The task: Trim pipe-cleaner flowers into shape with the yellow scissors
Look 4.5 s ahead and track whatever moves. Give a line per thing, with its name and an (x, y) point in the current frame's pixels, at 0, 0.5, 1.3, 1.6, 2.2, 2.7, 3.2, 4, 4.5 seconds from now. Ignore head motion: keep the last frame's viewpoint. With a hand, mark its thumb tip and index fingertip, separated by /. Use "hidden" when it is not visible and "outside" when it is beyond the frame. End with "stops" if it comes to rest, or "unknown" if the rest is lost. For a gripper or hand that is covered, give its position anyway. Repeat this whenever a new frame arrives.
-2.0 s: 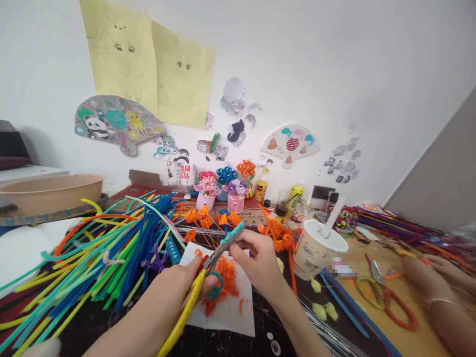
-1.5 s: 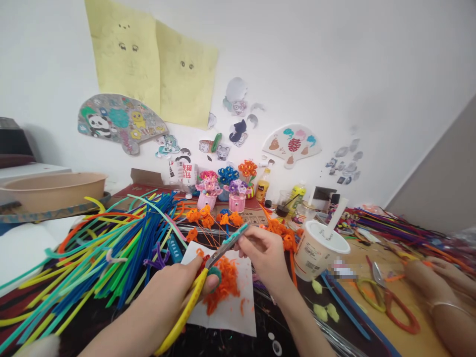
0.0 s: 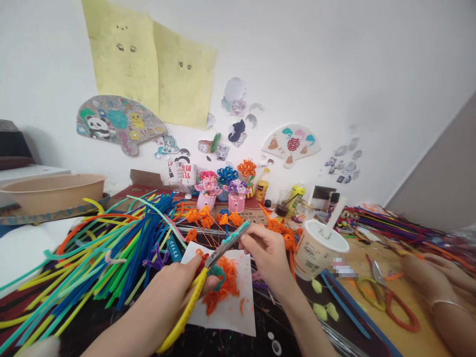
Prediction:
yellow and red handled scissors: (207, 266) (207, 269) (208, 269) (208, 270) (208, 270) (207, 265) (194, 245) (197, 255) (193, 247)
teal pipe-cleaner flower: (219, 276) (219, 278) (219, 279) (217, 277) (216, 271) (217, 275) (233, 281) (215, 281) (220, 282)
left hand: (214, 273)/(205, 281) (211, 271)/(204, 286) (212, 274)/(206, 287) (213, 273)/(208, 291) (216, 275)/(209, 289) (214, 274)/(203, 290) (209, 250)/(198, 265) (220, 265)/(210, 265) (222, 263)/(212, 262)
right hand: (241, 235)/(241, 248) (241, 237)/(242, 251) (240, 237)/(241, 252) (239, 237)/(240, 252) (236, 239)/(236, 254) (243, 236)/(242, 249) (257, 226)/(257, 236) (227, 237)/(226, 247) (217, 245)/(229, 264)

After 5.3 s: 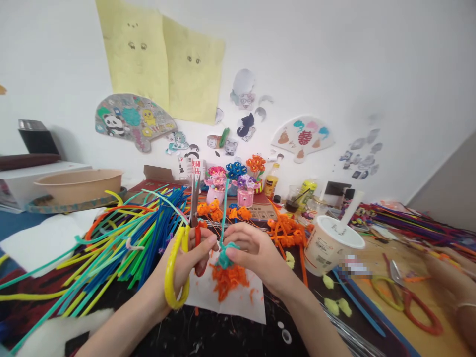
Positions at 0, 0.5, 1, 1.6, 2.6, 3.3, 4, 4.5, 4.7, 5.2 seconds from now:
yellow and red handled scissors: (191, 228) (198, 240) (188, 226) (196, 235) (187, 231) (187, 226) (185, 225) (188, 224) (191, 228) (206, 243)
teal pipe-cleaner flower: (226, 254) (270, 223) (231, 239) (222, 252) (217, 251) (220, 242) (216, 251) (209, 263) (227, 235) (233, 234)
left hand: (219, 236)/(215, 248) (199, 248)/(189, 234) (217, 232)/(203, 235) (219, 238)/(209, 239) (214, 233)/(206, 237) (215, 235)/(212, 240) (210, 229)/(199, 249) (203, 220)/(202, 239) (204, 230)/(195, 237) (214, 245)/(203, 247)
right hand: (224, 253)/(225, 239) (270, 210)/(269, 211) (223, 249)/(239, 224) (214, 269)/(221, 237) (221, 244)/(214, 240) (218, 254)/(212, 229) (213, 267)/(210, 246) (210, 270)/(207, 254) (224, 243)/(226, 234) (232, 238)/(232, 228)

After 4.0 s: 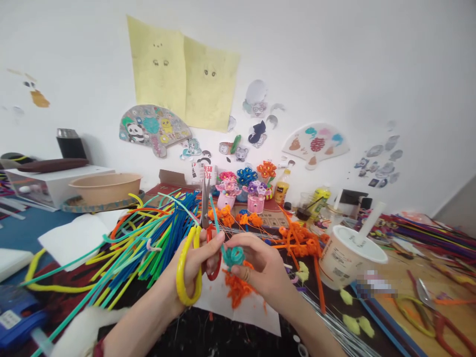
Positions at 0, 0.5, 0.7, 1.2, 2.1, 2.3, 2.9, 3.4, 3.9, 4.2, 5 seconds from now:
yellow and red handled scissors: (203, 228) (205, 227) (207, 231) (220, 246) (223, 248) (222, 246) (224, 250) stops
teal pipe-cleaner flower: (233, 255) (226, 267) (242, 240) (248, 239) (253, 241) (250, 239) (251, 241) (252, 242) (252, 241) (252, 240) (247, 241)
left hand: (228, 233)/(215, 252) (219, 224)/(217, 243) (219, 234)/(210, 240) (228, 250)/(217, 250) (228, 253)/(219, 252) (228, 250)/(218, 251) (229, 253)/(220, 259) (228, 256)/(219, 257) stops
right hand: (230, 271)/(227, 250) (227, 274)/(223, 258) (239, 248)/(241, 239) (247, 243)/(247, 233) (249, 242)/(248, 235) (248, 243)/(249, 231) (248, 244)/(249, 234) (247, 245)/(249, 242) (248, 244)/(249, 236) (248, 243)/(249, 234) (243, 249)/(244, 237)

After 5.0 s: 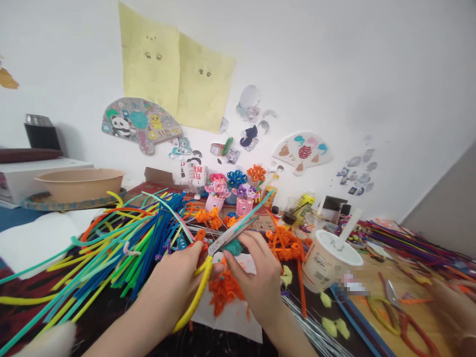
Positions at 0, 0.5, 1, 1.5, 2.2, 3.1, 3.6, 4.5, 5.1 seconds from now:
yellow and red handled scissors: (210, 254) (212, 258) (216, 264) stops
teal pipe-cleaner flower: (233, 246) (234, 255) (234, 262) (232, 264) (231, 266) (231, 266) (230, 265) (234, 263) (236, 262)
left hand: (213, 262)/(205, 265) (215, 268)/(206, 275) (220, 274)/(211, 280) (219, 274)/(211, 277) (220, 275)/(213, 278) (220, 277)/(212, 286) (222, 275)/(211, 279) (224, 273)/(218, 275) (220, 274)/(213, 277)
right hand: (229, 254)/(230, 241) (243, 241)/(242, 250) (241, 248)/(240, 256) (239, 251)/(240, 262) (240, 249)/(240, 262) (239, 251)/(237, 260) (238, 253)/(235, 260) (242, 245)/(243, 260) (243, 243)/(242, 258)

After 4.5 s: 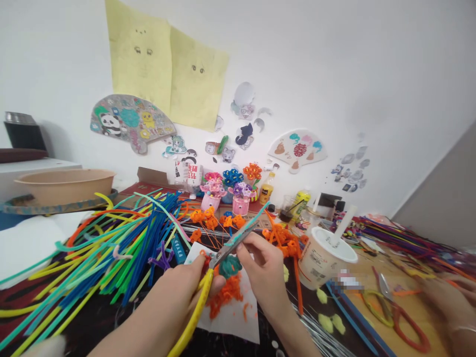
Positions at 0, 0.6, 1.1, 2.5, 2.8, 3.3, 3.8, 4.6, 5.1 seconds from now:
teal pipe-cleaner flower: (230, 264) (231, 263) (230, 265) (232, 269) (233, 271) (228, 265) (232, 272) stops
left hand: (220, 275)/(214, 276) (215, 276)/(209, 278) (222, 275)/(212, 284) (219, 273)/(214, 277) (215, 273)/(211, 279) (210, 274)/(206, 281) (217, 276)/(209, 284) (217, 277)/(211, 286) (217, 275)/(209, 288)
right hand: (238, 245)/(239, 261) (239, 244)/(238, 259) (239, 247)/(236, 260) (236, 248)/(230, 256) (237, 249)/(236, 263) (237, 245)/(233, 253) (237, 246)/(232, 252) (241, 245)/(239, 254) (243, 246)/(240, 255)

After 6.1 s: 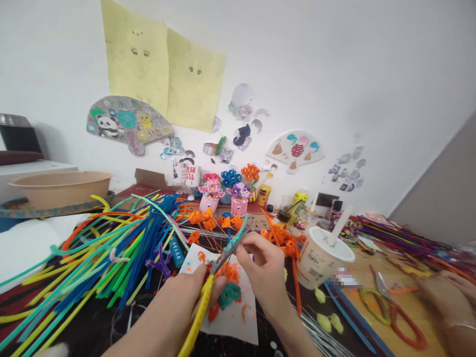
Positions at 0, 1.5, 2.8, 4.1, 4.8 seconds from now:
teal pipe-cleaner flower: (230, 293) (228, 294) (223, 284) (219, 290) (219, 290)
left hand: (221, 277)/(214, 295) (216, 273)/(213, 282) (214, 277)/(206, 285) (213, 283)/(204, 288) (209, 288)/(202, 303)

